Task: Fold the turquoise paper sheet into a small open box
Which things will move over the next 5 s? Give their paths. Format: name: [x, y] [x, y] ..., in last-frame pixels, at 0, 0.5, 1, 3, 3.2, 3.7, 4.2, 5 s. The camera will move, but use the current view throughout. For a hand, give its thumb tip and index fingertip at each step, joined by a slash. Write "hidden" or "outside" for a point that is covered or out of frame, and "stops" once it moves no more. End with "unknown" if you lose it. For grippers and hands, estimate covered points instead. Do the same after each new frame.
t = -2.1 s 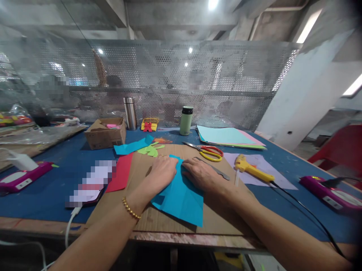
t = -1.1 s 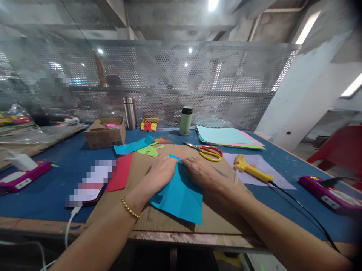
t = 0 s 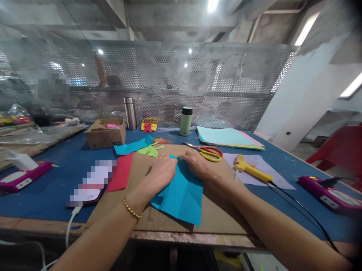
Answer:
large turquoise paper sheet: [179, 192] [179, 193] [179, 188] [187, 192] stops
yellow hot glue gun: [249, 169] [249, 169] [249, 169] [196, 156] stops
left hand: [172, 167]/[173, 169] [172, 167]/[173, 169] [173, 169]/[171, 161] [167, 177]/[170, 176] stops
right hand: [184, 160]/[179, 160] [189, 158]/[182, 157] [198, 175]/[198, 156] [193, 166]/[196, 166] stops

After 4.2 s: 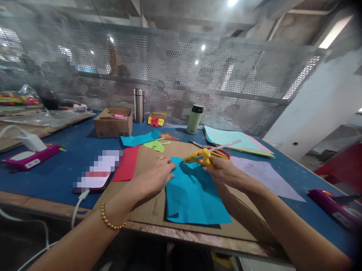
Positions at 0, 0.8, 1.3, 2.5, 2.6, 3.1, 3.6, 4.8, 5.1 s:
large turquoise paper sheet: [192, 192] [192, 192] [192, 191] [192, 190] [190, 191] [185, 191] [184, 193] [184, 192] [180, 192]
yellow hot glue gun: [206, 157] [206, 156] [219, 156] [266, 183] stops
right hand: [202, 167]/[203, 166] [202, 165]/[204, 166] [211, 164]/[210, 163] [203, 165]/[203, 165] [196, 163]/[199, 167] [182, 166]/[187, 173] [183, 169]/[184, 169] [190, 167]/[184, 166] [189, 206]/[174, 194]

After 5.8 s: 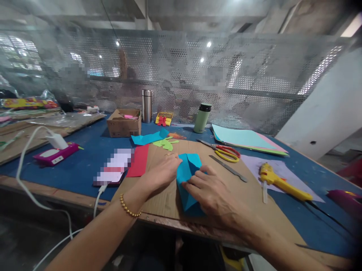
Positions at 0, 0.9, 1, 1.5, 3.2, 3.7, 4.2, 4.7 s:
large turquoise paper sheet: [190, 184] [189, 184] [188, 184] [189, 185] [185, 188] [183, 189] [182, 185] [181, 185]
left hand: [176, 166]/[182, 169] [182, 167]/[183, 162] [183, 167]/[183, 162] [182, 167]/[182, 162] [185, 172]/[185, 172] [184, 163]/[181, 162] [181, 161]/[181, 162] [178, 160]/[178, 160]
right hand: [190, 193]/[188, 194] [189, 196]/[187, 197] [186, 198]/[187, 197] [190, 194]/[186, 198] [191, 163]/[190, 165] stops

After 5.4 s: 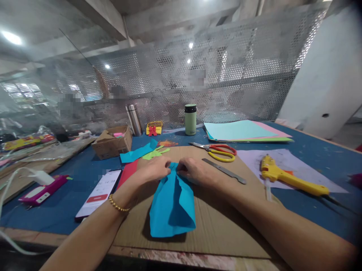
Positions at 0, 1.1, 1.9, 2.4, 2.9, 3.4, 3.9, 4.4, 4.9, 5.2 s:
left hand: [166, 171]/[166, 172] [169, 172]/[172, 168] [173, 172]/[170, 176] [182, 172]/[171, 179] [179, 177]/[172, 178] [167, 177]/[171, 180] [174, 174]/[169, 179] [169, 170]/[173, 165] [165, 169]/[172, 165] [164, 168]/[170, 166]
right hand: [180, 173]/[179, 173] [180, 173]/[179, 172] [181, 173]/[179, 172] [181, 173]/[179, 171] [181, 172]/[179, 168] [180, 172]/[178, 167] [180, 172]/[177, 165] [180, 171]/[176, 165] stops

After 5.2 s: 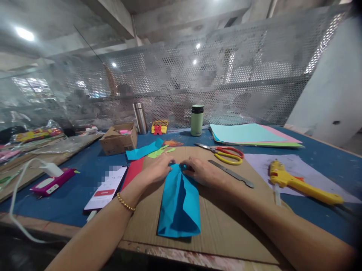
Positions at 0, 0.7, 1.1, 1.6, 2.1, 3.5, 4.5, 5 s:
large turquoise paper sheet: [180, 202] [180, 202] [181, 202] [181, 204] [182, 203] [181, 204] [185, 203] [198, 215]
left hand: [170, 167]/[176, 165] [170, 167]/[175, 164] [178, 175]/[180, 168] [176, 176]/[181, 168] [175, 176]/[177, 176] [176, 181]/[181, 173] [176, 183]/[183, 168] [174, 170]/[185, 172]
right hand: [185, 171]/[180, 167] [184, 171]/[179, 167] [185, 171]/[181, 164] [185, 172]/[183, 163] [187, 170]/[184, 165] [192, 185]/[185, 181] [211, 249]/[190, 225] [216, 224]/[201, 194]

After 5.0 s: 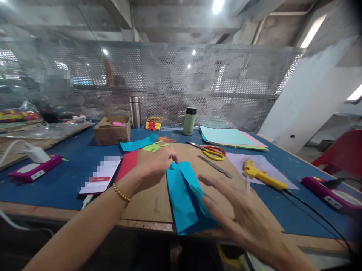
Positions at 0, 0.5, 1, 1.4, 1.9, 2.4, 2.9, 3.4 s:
large turquoise paper sheet: [188, 198] [190, 201] [190, 201] [191, 197] [190, 190] [191, 192] [191, 204] [187, 206]
left hand: [170, 161]/[179, 163] [172, 165]/[180, 168] [175, 169]/[184, 169] [174, 169]/[184, 171] [178, 167]/[181, 172] [186, 175]/[187, 175] [184, 175]/[190, 175] [190, 181]/[195, 185]
right hand: [206, 197]/[196, 177] [186, 175]/[181, 166] [184, 175]/[182, 167] [192, 172]/[183, 168] [192, 171]/[187, 169] [191, 171]/[188, 168] [190, 167]/[194, 172] [192, 167]/[195, 173]

